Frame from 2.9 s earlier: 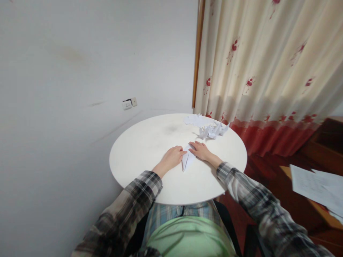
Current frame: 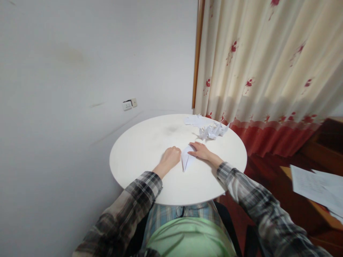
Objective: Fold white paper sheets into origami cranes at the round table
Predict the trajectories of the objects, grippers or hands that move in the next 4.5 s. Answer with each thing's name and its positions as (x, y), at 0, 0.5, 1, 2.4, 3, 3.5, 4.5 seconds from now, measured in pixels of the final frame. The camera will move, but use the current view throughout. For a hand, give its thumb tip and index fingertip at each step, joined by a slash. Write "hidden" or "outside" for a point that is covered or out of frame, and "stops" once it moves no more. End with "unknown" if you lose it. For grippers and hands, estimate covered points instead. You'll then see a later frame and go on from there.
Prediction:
right hand: (188, 153)/(189, 144) (190, 151)/(192, 143) (191, 150)/(193, 143) (189, 151)/(191, 143) (191, 152)/(189, 146) (190, 151)/(189, 148) (187, 153)/(188, 152)

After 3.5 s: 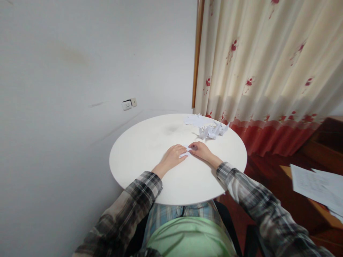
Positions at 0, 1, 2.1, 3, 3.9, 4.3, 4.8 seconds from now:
left hand: (186, 156)/(188, 152) (182, 151)/(183, 154) (181, 152)/(180, 152) (180, 152)/(179, 152) (182, 155)/(186, 154) (184, 155)/(189, 154) (183, 156)/(189, 154)

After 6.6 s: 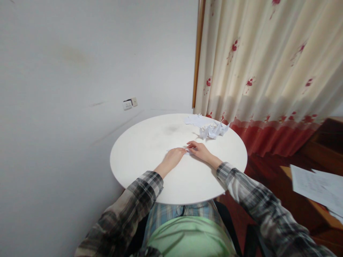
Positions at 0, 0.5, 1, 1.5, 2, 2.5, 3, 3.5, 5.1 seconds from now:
left hand: (185, 153)/(188, 153) (184, 153)/(187, 151) (185, 152)/(185, 151) (184, 152)/(185, 152) (183, 153)/(186, 151) (184, 154)/(186, 153) (187, 155)/(188, 153) (185, 153)/(187, 153) (189, 161)/(189, 153)
right hand: (189, 150)/(186, 145) (190, 152)/(186, 147) (189, 151)/(186, 148) (190, 150)/(190, 146) (190, 152)/(187, 151) stops

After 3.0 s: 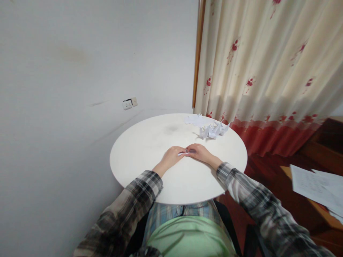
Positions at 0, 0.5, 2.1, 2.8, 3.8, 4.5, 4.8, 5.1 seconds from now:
partly folded white paper crane: (185, 153) (186, 153) (186, 155) (186, 152) (187, 146) stops
left hand: (186, 155)/(188, 153) (185, 152)/(187, 153) (189, 160)/(188, 153) (183, 153)/(187, 152) (190, 142)/(189, 144) (190, 142)/(188, 142) (190, 141)/(188, 143) (190, 142)/(188, 145)
right hand: (186, 155)/(187, 153) (187, 152)/(186, 152) (188, 151)/(188, 152) (191, 143)/(191, 146) (190, 142)/(192, 147) stops

